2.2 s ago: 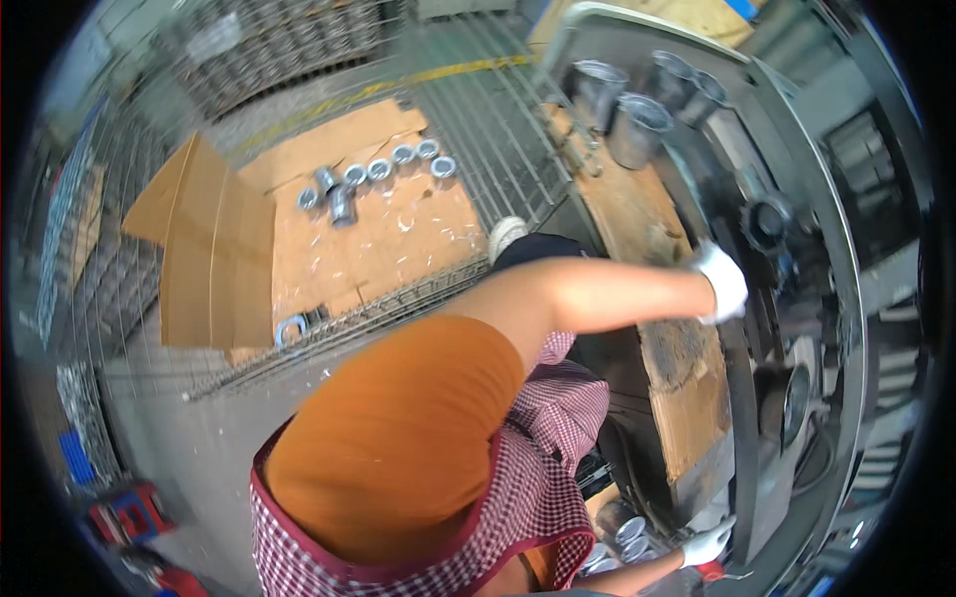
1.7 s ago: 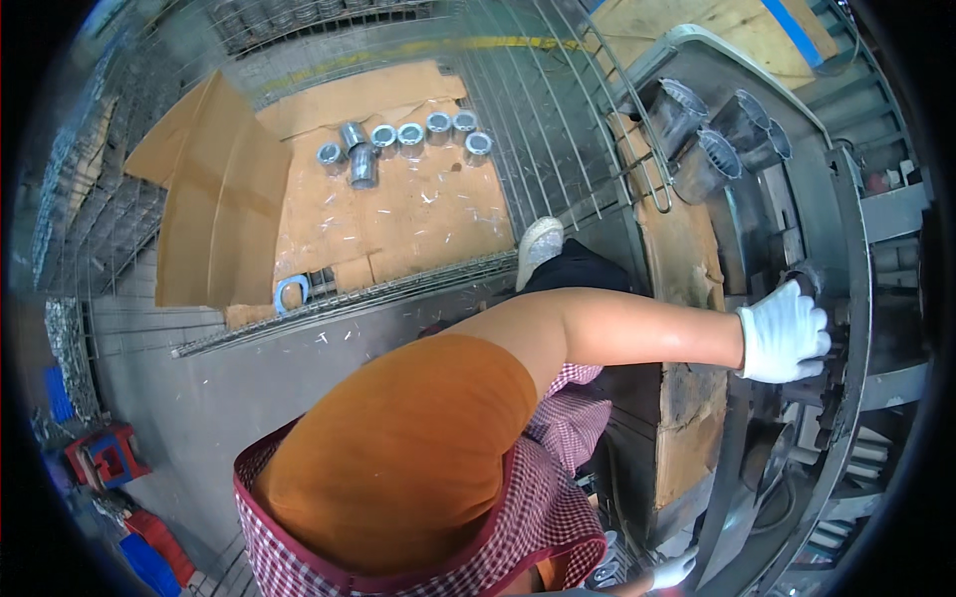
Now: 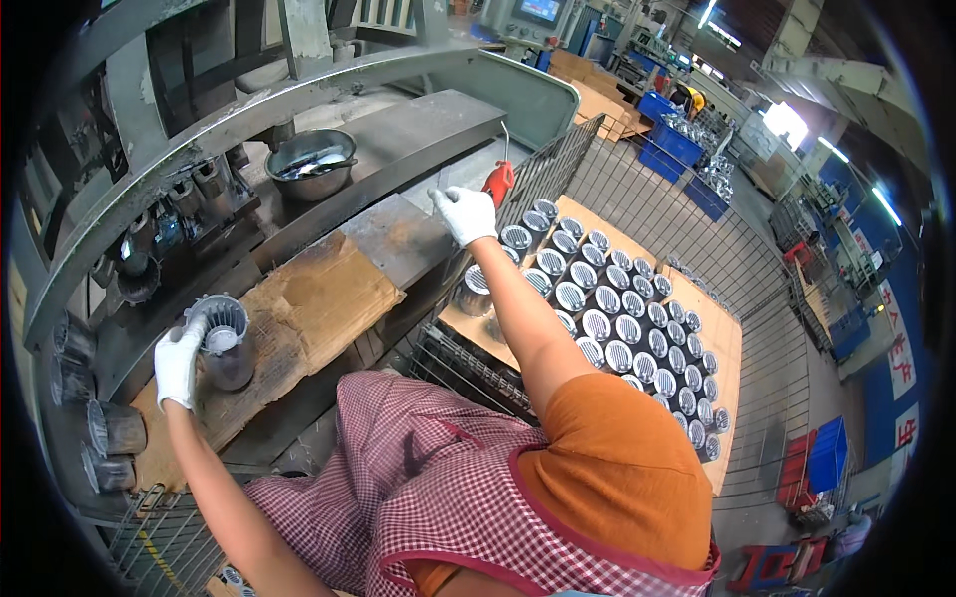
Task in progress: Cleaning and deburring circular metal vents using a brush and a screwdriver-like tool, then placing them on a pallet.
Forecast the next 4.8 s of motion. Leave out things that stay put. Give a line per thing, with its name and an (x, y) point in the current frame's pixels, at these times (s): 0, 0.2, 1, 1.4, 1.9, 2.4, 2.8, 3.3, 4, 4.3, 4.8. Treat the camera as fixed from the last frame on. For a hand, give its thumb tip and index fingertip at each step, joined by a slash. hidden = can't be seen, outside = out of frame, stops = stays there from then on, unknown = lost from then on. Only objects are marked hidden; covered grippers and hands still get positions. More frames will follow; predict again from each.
finned cylindrical metal vent: (224, 342) (232, 339) (210, 355) (181, 362) (167, 374) (170, 379) (169, 369) (145, 382) (148, 408) stops
left hand: (195, 319)/(196, 332) (208, 314)/(208, 327) (171, 351)/(176, 370) (147, 358)/(155, 362) (136, 372)/(155, 412) (146, 371)/(150, 394) (159, 343)/(161, 343) (132, 355)/(137, 356) (102, 397)/(143, 422) (131, 393)/(142, 412) (133, 394)/(142, 398)
right hand: (432, 193)/(446, 204) (430, 193)/(447, 204) (433, 192)/(446, 203) (435, 191)/(449, 203) (446, 186)/(457, 193) stops

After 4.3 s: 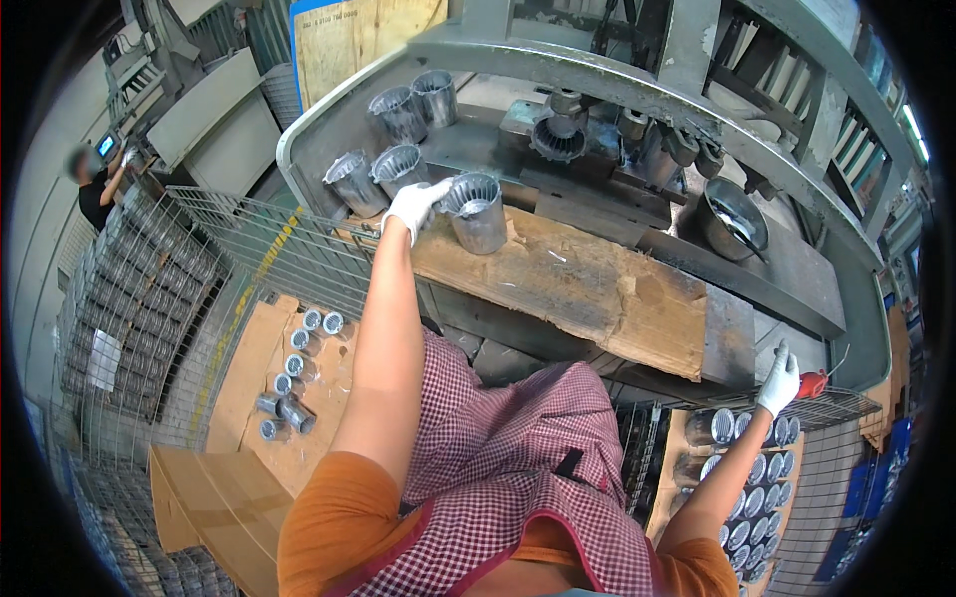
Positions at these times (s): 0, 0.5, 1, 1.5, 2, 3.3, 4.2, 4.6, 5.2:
finned cylindrical metal vent: (476, 212) (476, 212) (476, 212) (476, 212) (476, 212) (476, 212) (485, 215) (512, 124) (502, 120)
finned cylindrical metal vent: (559, 134) (559, 134) (559, 134) (559, 134) (559, 134) (555, 112) (622, 142) stops
left hand: (452, 181)/(442, 199) (451, 183)/(449, 192) (417, 145)/(422, 163) (499, 148)/(474, 117) (523, 207)/(502, 180) (571, 129)/(551, 125) (500, 198)/(477, 205) (481, 119)/(487, 116) (525, 154)/(501, 138)
right hand: (784, 342)/(778, 352) (785, 344)/(782, 350) (785, 346)/(782, 353) (784, 342)/(778, 354) (745, 285)/(749, 282) (621, 223)/(635, 220) (613, 172)/(628, 180) (770, 317)/(774, 316) (778, 328)/(776, 339)

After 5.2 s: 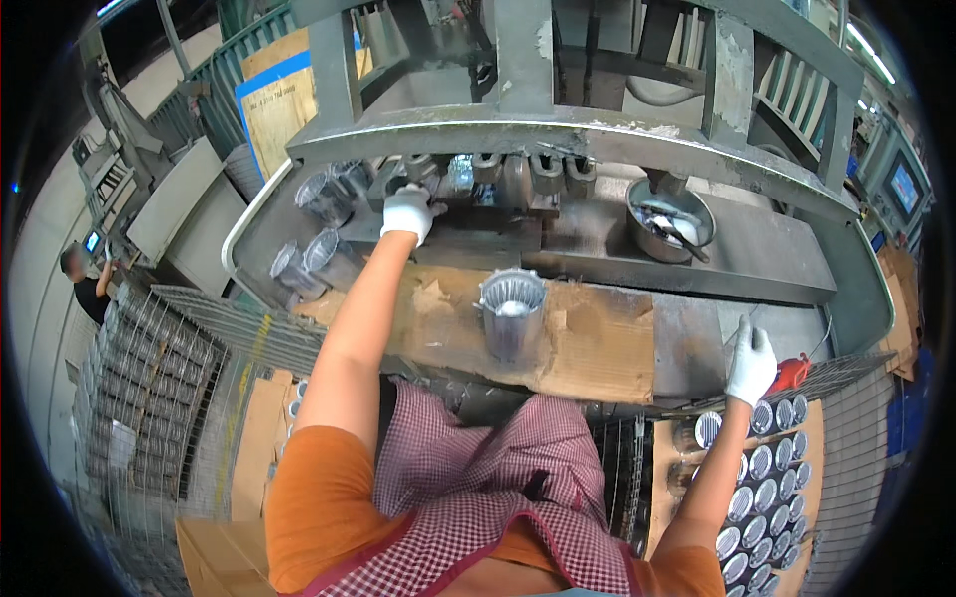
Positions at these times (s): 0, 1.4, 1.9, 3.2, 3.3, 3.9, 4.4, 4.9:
finned cylindrical metal vent: (512, 313) (566, 336) (559, 336) (518, 315) stops
red-handled deburring tool: (790, 373) (610, 390) (601, 397) (790, 376) stops
dark-handled brush: (680, 237) (680, 237) (680, 237) (680, 237) (682, 232) (681, 229) (490, 173) (558, 137)
left hand: (445, 208)/(422, 198) (578, 357)/(580, 319) (560, 365)/(559, 325) (462, 272)/(464, 267) stops
right hand: (745, 321)/(748, 331) (595, 399)/(610, 392) (581, 411)/(595, 396) (695, 255)/(719, 242) (690, 241)/(704, 234) (692, 233)/(700, 232) (505, 190)/(517, 175) (566, 140)/(580, 141)

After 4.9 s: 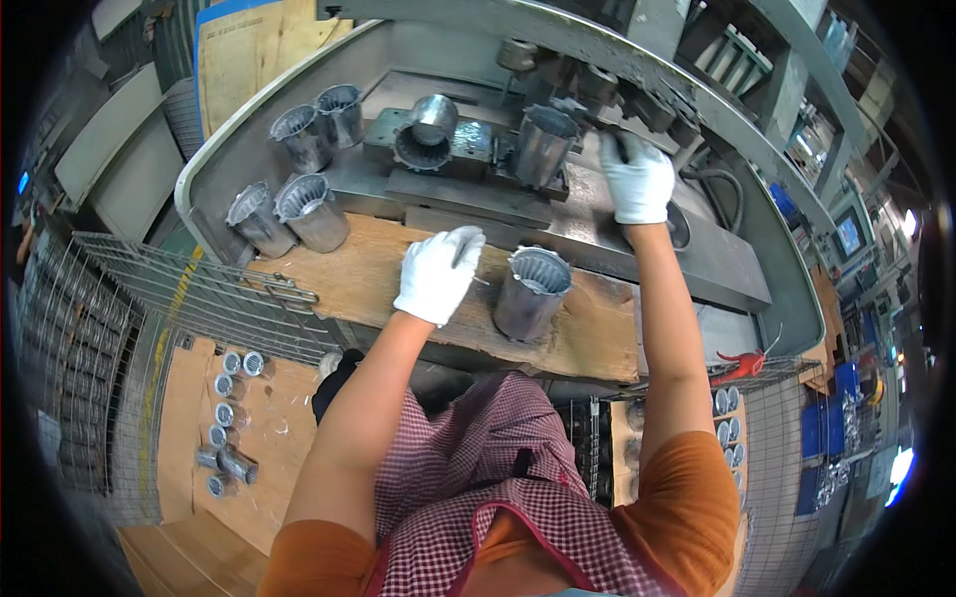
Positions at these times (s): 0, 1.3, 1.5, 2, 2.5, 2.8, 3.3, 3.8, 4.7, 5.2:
finned cylindrical metal vent: (532, 293) (559, 306) (563, 316) (709, 437) outside outside hidden hidden hidden hidden
finned cylindrical metal vent: (312, 213) (312, 213) (312, 213) (312, 213) (312, 213) (312, 213) (312, 213) (312, 213) (400, 237) (406, 250)
dark-handled brush: (609, 131) (666, 236) stops
left hand: (476, 245)/(471, 235) (547, 363)/(528, 314) (551, 383)/(545, 319) (505, 274)/(504, 233) (516, 270)/(515, 237) (545, 300)/(550, 266) (569, 347)/(564, 320) (460, 260)/(441, 243) (460, 254)/(436, 236) (529, 296)/(507, 279)
right hand: (606, 134)/(615, 138) (628, 298)/(635, 279) (637, 316)/(568, 285) (725, 453)/(716, 436) outside outside (697, 593)/outside (713, 367)/(734, 349) (718, 320)/(721, 318) (722, 319)/(724, 311)

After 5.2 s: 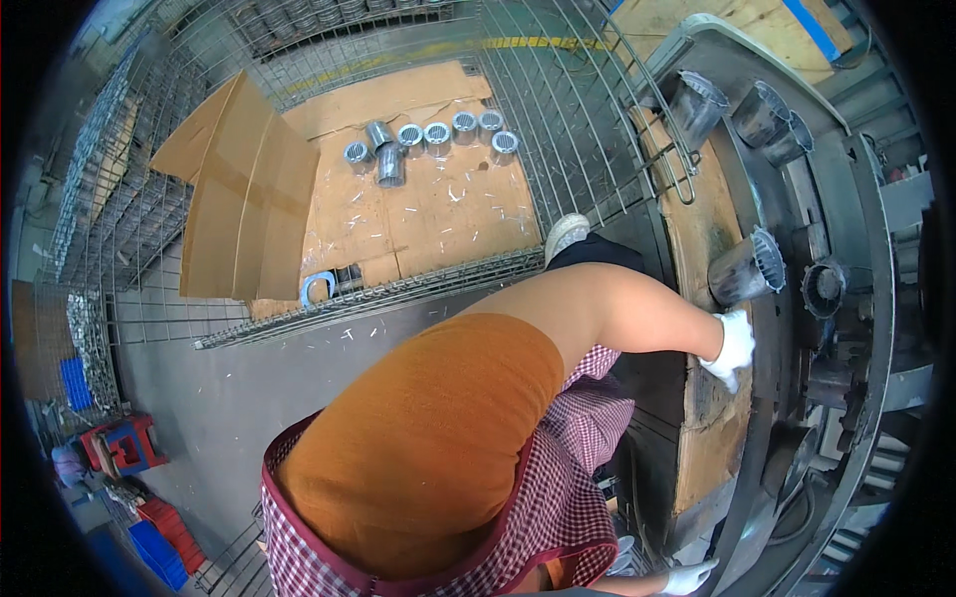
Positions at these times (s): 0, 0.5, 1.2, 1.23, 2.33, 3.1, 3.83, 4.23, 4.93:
left hand: (725, 388)/(728, 360) (709, 389)/(716, 366) (718, 394)/(735, 370) (722, 395)/(743, 372) (739, 392)/(771, 377) (730, 394)/(765, 372) (708, 389)/(736, 370) (732, 388)/(768, 372) (737, 393)/(768, 379)
right hand: (713, 561)/(719, 559) (718, 560)/(711, 560) (719, 561)/(711, 561) (718, 561)/(711, 561) (707, 557)/(698, 558) stops

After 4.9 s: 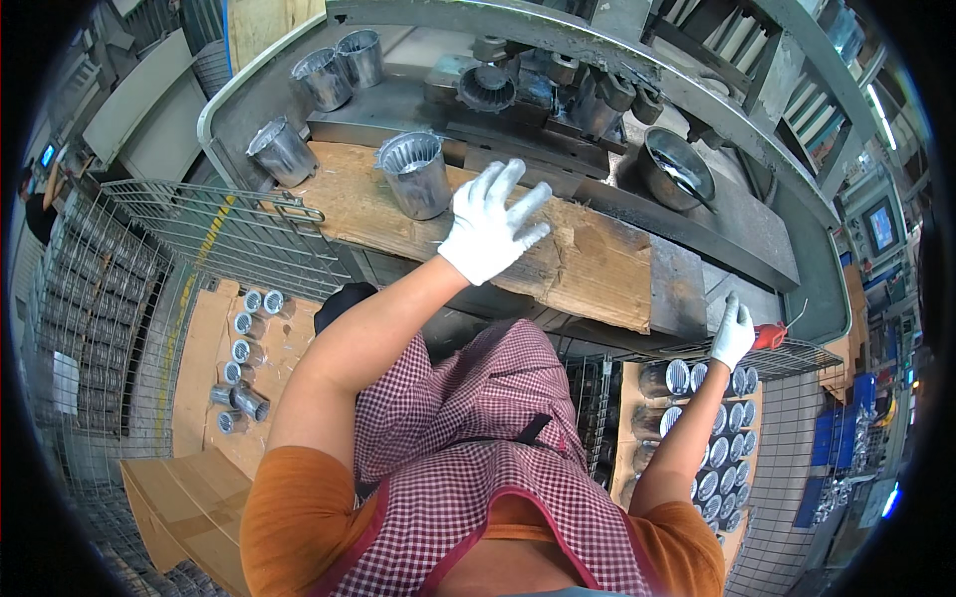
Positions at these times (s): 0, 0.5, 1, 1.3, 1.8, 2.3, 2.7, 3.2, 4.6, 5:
finned cylindrical metal vent: (488, 84) (488, 84) (488, 84) (488, 84) (488, 84) (488, 84) (488, 84) (482, 74) (549, 89) (549, 89)
finned cylindrical metal vent: (599, 106) (599, 106) (599, 106) (599, 106) (599, 106) (599, 106) (607, 105) (539, 219) stops
finned cylindrical metal vent: (414, 175) (414, 175) (414, 175) (414, 175) (414, 175) (414, 175) (414, 175) (414, 175) (399, 174) (433, 65)
left hand: (541, 230)/(541, 190) (542, 235)/(542, 193) (545, 237)/(544, 196) (534, 251)/(533, 220) (528, 268)/(521, 244) (527, 267)/(524, 243) (533, 231)/(529, 203) (519, 91)/(497, 94) (385, 142)/(390, 142) (440, 72)/(438, 66)
right hand: (734, 295)/(729, 308) (734, 296)/(728, 307) (734, 297)/(730, 306) (734, 294)/(731, 301) (736, 299)/(742, 301) (600, 219)/(604, 211) (602, 91)/(617, 99) (520, 221)/(539, 216) (610, 171)/(618, 173) (726, 286)/(726, 296)

